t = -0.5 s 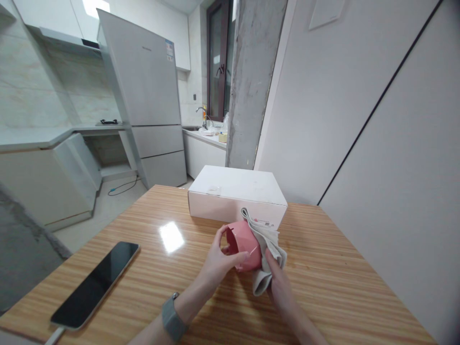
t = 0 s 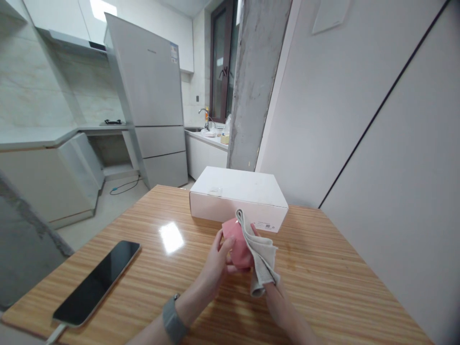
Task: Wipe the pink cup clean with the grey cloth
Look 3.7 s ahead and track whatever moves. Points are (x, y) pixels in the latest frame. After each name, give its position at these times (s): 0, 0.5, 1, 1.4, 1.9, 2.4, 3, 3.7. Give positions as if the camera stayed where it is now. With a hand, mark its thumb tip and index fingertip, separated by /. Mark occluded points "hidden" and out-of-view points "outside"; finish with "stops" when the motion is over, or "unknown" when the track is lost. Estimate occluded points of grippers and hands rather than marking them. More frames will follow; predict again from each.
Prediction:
pink cup: (237, 243) (237, 240) (251, 253) (250, 247) (244, 244) (241, 245) (235, 239) (308, 258)
grey cloth: (260, 255) (268, 247) (271, 249) (272, 251) (267, 252) (289, 279) (318, 315) (337, 340)
left hand: (237, 237)/(233, 227) (222, 229)/(242, 230) (255, 274)/(236, 225) (255, 271)/(233, 222) (249, 257)/(230, 225) (246, 249)/(234, 228) (236, 234)/(228, 225) (327, 285)/(298, 227)
right hand: (256, 267)/(251, 242) (274, 239)/(262, 236) (268, 241)/(247, 237) (269, 239)/(250, 237) (269, 240)/(254, 237) unknown

